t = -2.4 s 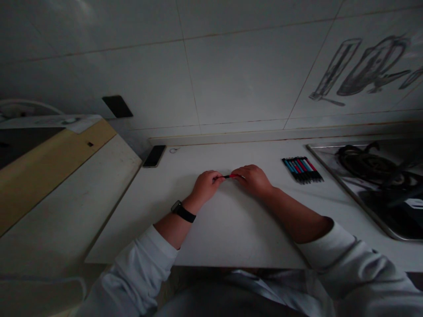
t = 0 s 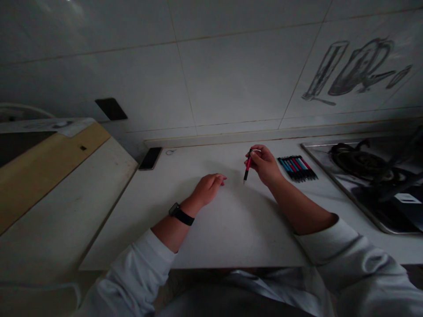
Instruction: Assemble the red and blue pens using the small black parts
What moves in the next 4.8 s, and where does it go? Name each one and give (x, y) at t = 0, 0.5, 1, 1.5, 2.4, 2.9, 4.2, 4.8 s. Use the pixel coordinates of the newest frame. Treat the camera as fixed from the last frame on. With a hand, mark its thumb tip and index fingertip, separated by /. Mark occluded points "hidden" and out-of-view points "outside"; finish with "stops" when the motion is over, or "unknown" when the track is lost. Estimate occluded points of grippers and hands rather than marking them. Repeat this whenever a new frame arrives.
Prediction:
red pen with black grip: (248, 166) (252, 163) (293, 145) (283, 165) stops
left hand: (222, 177)/(227, 180) (222, 178)/(227, 183) (223, 178)/(227, 182) (223, 179)/(227, 182) (224, 180)/(227, 183) (220, 181)/(224, 180) (224, 185)/(223, 191) (224, 185)/(224, 191)
right hand: (251, 153)/(253, 150) (255, 150)/(257, 147) (297, 134)/(301, 132) (279, 156)/(279, 152) (283, 152)/(283, 151) (287, 137)/(284, 135) (225, 192)/(226, 193) (225, 192)/(226, 193)

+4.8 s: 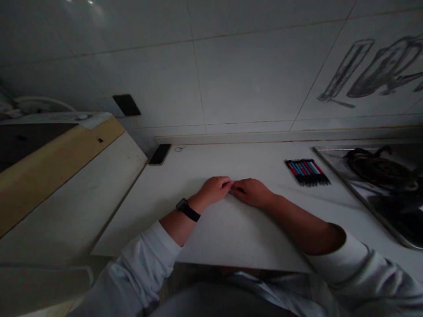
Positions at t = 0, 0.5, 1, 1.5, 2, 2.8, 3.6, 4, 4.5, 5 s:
bunch of red and blue pens: (308, 172) (308, 172) (308, 172) (308, 172) (308, 172) (308, 172) (308, 172) (310, 170) (304, 170) (291, 171)
right hand: (232, 191)/(232, 192) (232, 191)/(233, 192) (232, 191)/(233, 192) (232, 191)/(233, 192) (233, 191)/(232, 192) (244, 172)/(241, 168) (297, 166)/(316, 164) (288, 173)/(307, 164) (288, 175)/(302, 171) (282, 177)/(286, 172)

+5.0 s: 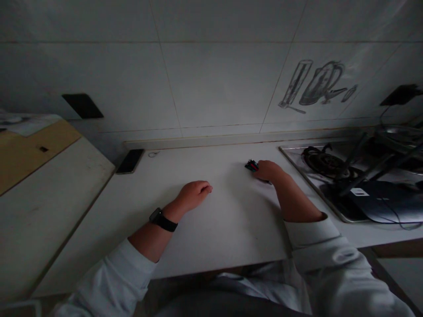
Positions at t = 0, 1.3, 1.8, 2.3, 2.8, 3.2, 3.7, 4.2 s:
bunch of red and blue pens: (256, 170) (202, 190) (205, 190) (206, 184) (207, 181) (205, 178) (205, 187) (204, 191)
left hand: (210, 189)/(209, 194) (213, 187)/(215, 179) (217, 190)/(217, 183) (210, 179)/(212, 176) (201, 171)/(205, 173) (193, 167)/(192, 168) (202, 178)/(200, 174) (206, 180)/(202, 173)
right hand: (256, 176)/(259, 170) (204, 198)/(198, 192) (206, 200)/(201, 196) (206, 191)/(207, 192) (212, 177)/(211, 181) (215, 178)/(217, 177) (215, 186)/(215, 185) (220, 190)/(220, 187)

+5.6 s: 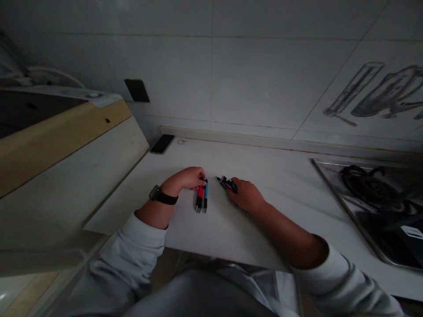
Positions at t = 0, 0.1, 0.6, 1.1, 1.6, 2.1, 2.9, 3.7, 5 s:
bunch of red and blue pens: (214, 190) (217, 193) (222, 196) (225, 197) (227, 196) (231, 196) (224, 195) (225, 196) (226, 199)
left hand: (205, 185)/(205, 181) (208, 185)/(209, 182) (216, 183)/(214, 178) (220, 190)/(221, 185) (221, 184)/(221, 178) (236, 190)/(236, 176) (217, 187)/(215, 176) (219, 190)/(218, 183) (230, 187)/(232, 181)
right hand: (230, 190)/(231, 187) (229, 189)/(231, 186) (232, 189)/(234, 189) (233, 188)/(235, 188) (235, 185)/(238, 182) (243, 189)/(241, 184) (235, 190)/(234, 182) (233, 193)/(231, 185) (248, 169)/(242, 165)

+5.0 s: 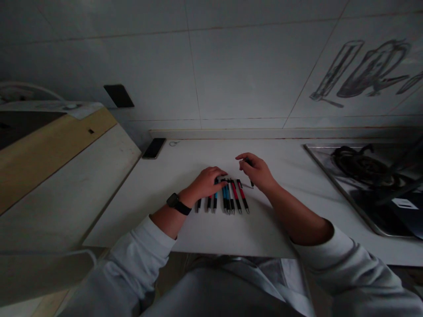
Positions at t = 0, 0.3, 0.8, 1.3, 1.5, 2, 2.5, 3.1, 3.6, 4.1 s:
blue pen barrel: (249, 165) (245, 170) (249, 165) (248, 167) (246, 170) (243, 171) (236, 173) (222, 164) stops
left hand: (226, 183)/(228, 177) (211, 171)/(209, 170) (202, 193)/(194, 199) (211, 192)/(205, 198) (212, 193)/(206, 198) (218, 191)/(212, 199) (227, 180)/(225, 172) (213, 164)/(213, 164) (214, 165)/(215, 165) (214, 166)/(213, 172)
right hand: (242, 163)/(236, 160) (241, 161)/(236, 160) (242, 164)/(246, 170) (240, 165)/(246, 173) (238, 167)/(245, 176) (236, 168)/(244, 176) (230, 175)/(237, 177) (237, 167)/(234, 166) (236, 167)/(233, 170) (236, 168)/(234, 172)

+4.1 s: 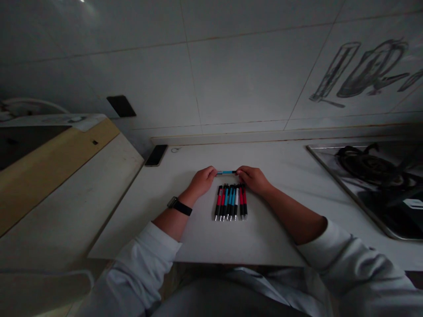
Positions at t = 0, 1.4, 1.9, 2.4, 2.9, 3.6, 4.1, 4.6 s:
blue pen barrel: (225, 172) (225, 170) (225, 171) (225, 171) (217, 168) (215, 174) (194, 163) (179, 187)
black pen grip with ink refill: (237, 172) (238, 170) (239, 172) (240, 173) (245, 171) stops
left hand: (216, 171)/(216, 178) (215, 170)/(217, 173) (215, 171)/(217, 174) (216, 171)/(218, 174) (211, 168)/(212, 168) (213, 171)/(213, 171) (188, 159)/(185, 156) (184, 180)/(184, 179)

